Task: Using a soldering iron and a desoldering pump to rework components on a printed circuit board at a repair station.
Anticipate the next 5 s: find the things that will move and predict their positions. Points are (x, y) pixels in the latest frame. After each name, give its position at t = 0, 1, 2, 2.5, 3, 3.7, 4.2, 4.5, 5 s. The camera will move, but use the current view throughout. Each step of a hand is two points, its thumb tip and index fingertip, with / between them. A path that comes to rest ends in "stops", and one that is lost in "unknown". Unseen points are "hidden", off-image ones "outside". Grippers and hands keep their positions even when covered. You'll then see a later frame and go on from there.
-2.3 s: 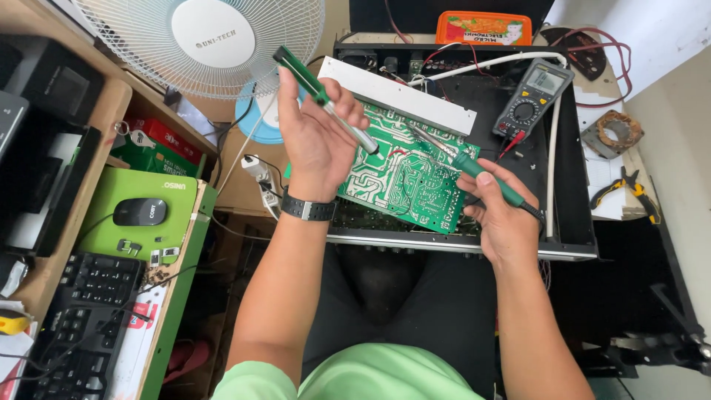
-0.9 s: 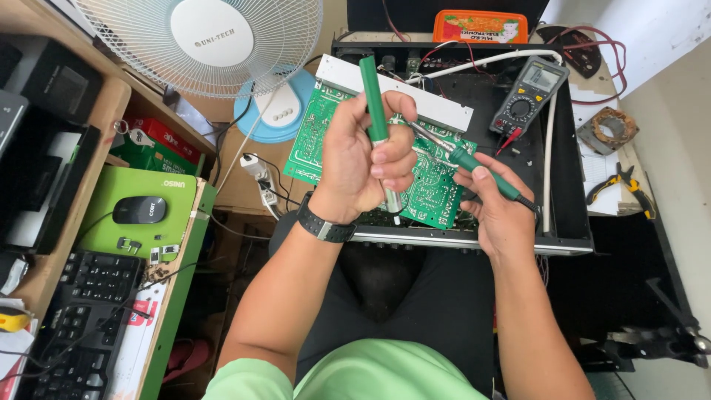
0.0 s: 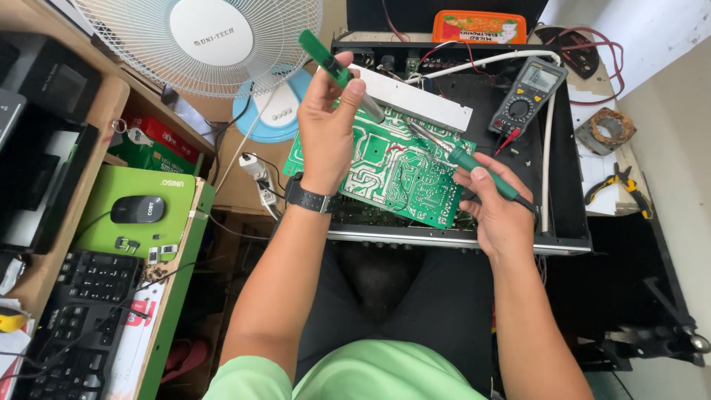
green and silver desoldering pump: (348, 81) (355, 101) (369, 95) (332, 86) (308, 116) (326, 112) stops
green-handled soldering iron: (464, 160) (464, 161) (463, 163) (466, 161) (464, 162) (447, 169) (435, 174) (438, 173) (461, 167)
left hand: (360, 82)/(350, 56) (363, 99)/(357, 88) (380, 94)/(375, 87) (340, 78)/(339, 70) (303, 105)/(310, 101) (326, 100)/(329, 95) stops
right hand: (475, 168)/(473, 157) (472, 170)/(475, 157) (473, 171)/(475, 158) (480, 171)/(476, 159) (476, 169)/(476, 157) (450, 190)/(458, 170) (433, 196)/(441, 176) (440, 193)/(448, 174) (468, 186)/(472, 169)

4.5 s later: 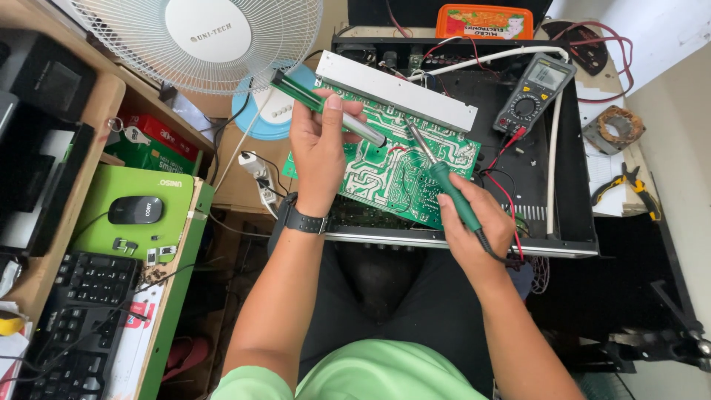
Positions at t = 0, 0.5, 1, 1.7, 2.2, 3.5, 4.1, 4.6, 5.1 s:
green and silver desoldering pump: (331, 111) (331, 111) (332, 103) (331, 107) (331, 106) (337, 98) (342, 100) (347, 96) (354, 95)
green-handled soldering iron: (442, 174) (466, 168) (468, 164) (465, 162) stops
left hand: (331, 100)/(334, 96) (332, 98)/(335, 97) (331, 94)/(331, 89) (333, 98)/(330, 92) (333, 98)/(330, 91) (343, 91)/(338, 85) (349, 92)/(343, 86) (355, 88)/(348, 82) (360, 90)/(353, 82)
right hand: (444, 195)/(453, 175) (473, 188)/(477, 170) (485, 172)/(481, 161) (479, 172)/(479, 159) (478, 171)/(478, 160) (471, 181)/(472, 168) (465, 180)/(471, 163) stops

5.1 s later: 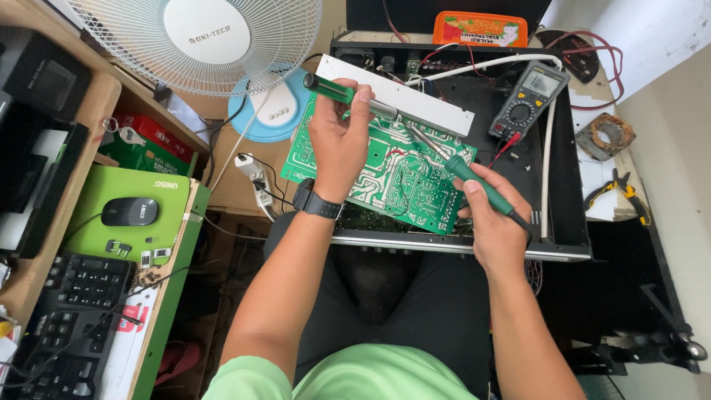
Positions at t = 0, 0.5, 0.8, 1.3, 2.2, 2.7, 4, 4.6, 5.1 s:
right hand: (467, 182)/(472, 165) (449, 194)/(458, 174) (454, 192)/(461, 173) (458, 191)/(465, 171) (469, 184)/(475, 163) (470, 182)/(474, 163) (468, 183)/(474, 163) (489, 164)/(480, 158) (475, 178)/(483, 161)

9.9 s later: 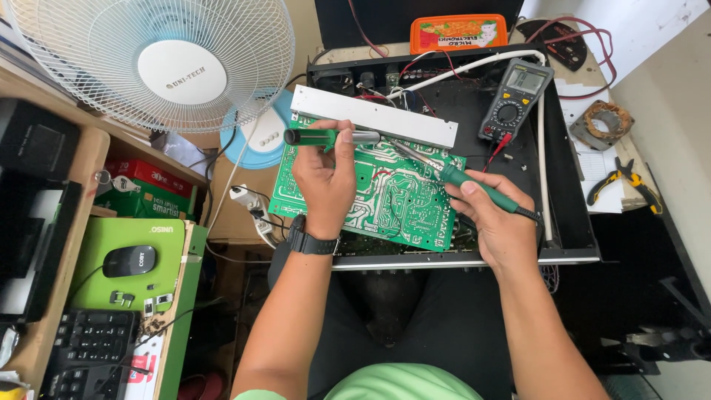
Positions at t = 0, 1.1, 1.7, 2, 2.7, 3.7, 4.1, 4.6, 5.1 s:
green and silver desoldering pump: (334, 138) (344, 140) (309, 135) (309, 152) (322, 114) (318, 136) (324, 141) stops
green-handled soldering iron: (453, 176) (452, 176) (454, 177) (453, 175) (455, 174) (462, 163) stops
left hand: (343, 134)/(335, 125) (354, 136)/(348, 127) (318, 128)/(317, 120) (214, 147)/(307, 169) (314, 102)/(306, 78) (321, 134)/(313, 121) (327, 141)/(320, 128) stops
right hand: (463, 184)/(467, 172) (462, 185)/(466, 171) (463, 187)/(467, 171) (462, 185)/(467, 171) (464, 183)/(468, 169) (473, 172)/(475, 156) (473, 173)/(475, 156) stops

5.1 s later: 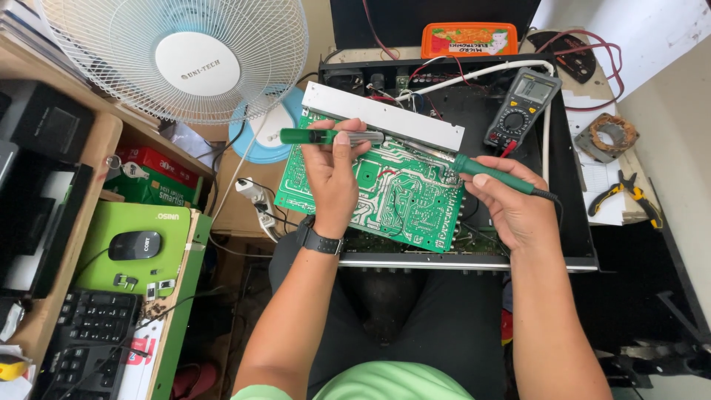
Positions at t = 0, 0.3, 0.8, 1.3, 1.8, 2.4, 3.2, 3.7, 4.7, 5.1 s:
green and silver desoldering pump: (334, 137) (334, 137) (333, 138) (335, 137) (342, 138) (357, 132) (303, 149) (327, 192) (331, 201) (332, 201)
green-handled soldering iron: (467, 166) (467, 165) (467, 165) (467, 166) (466, 166) (466, 166) (478, 171) (464, 184) (458, 183) (456, 183)
left hand: (339, 137)/(332, 123) (339, 137)/(332, 123) (337, 138)/(330, 124) (340, 136)/(332, 123) (349, 137)/(340, 123) (369, 132)/(363, 117) (296, 143)/(300, 128) (346, 192)/(322, 183) (347, 200)/(327, 194) (348, 200)/(328, 195)
right hand: (475, 181)/(481, 160) (475, 179)/(480, 161) (488, 163)/(481, 168) (481, 169)/(480, 163) (480, 171)/(479, 163) (480, 171)/(478, 163) (491, 178)/(492, 166) (471, 199)/(482, 183) (464, 198)/(475, 181) (463, 197)/(472, 183)

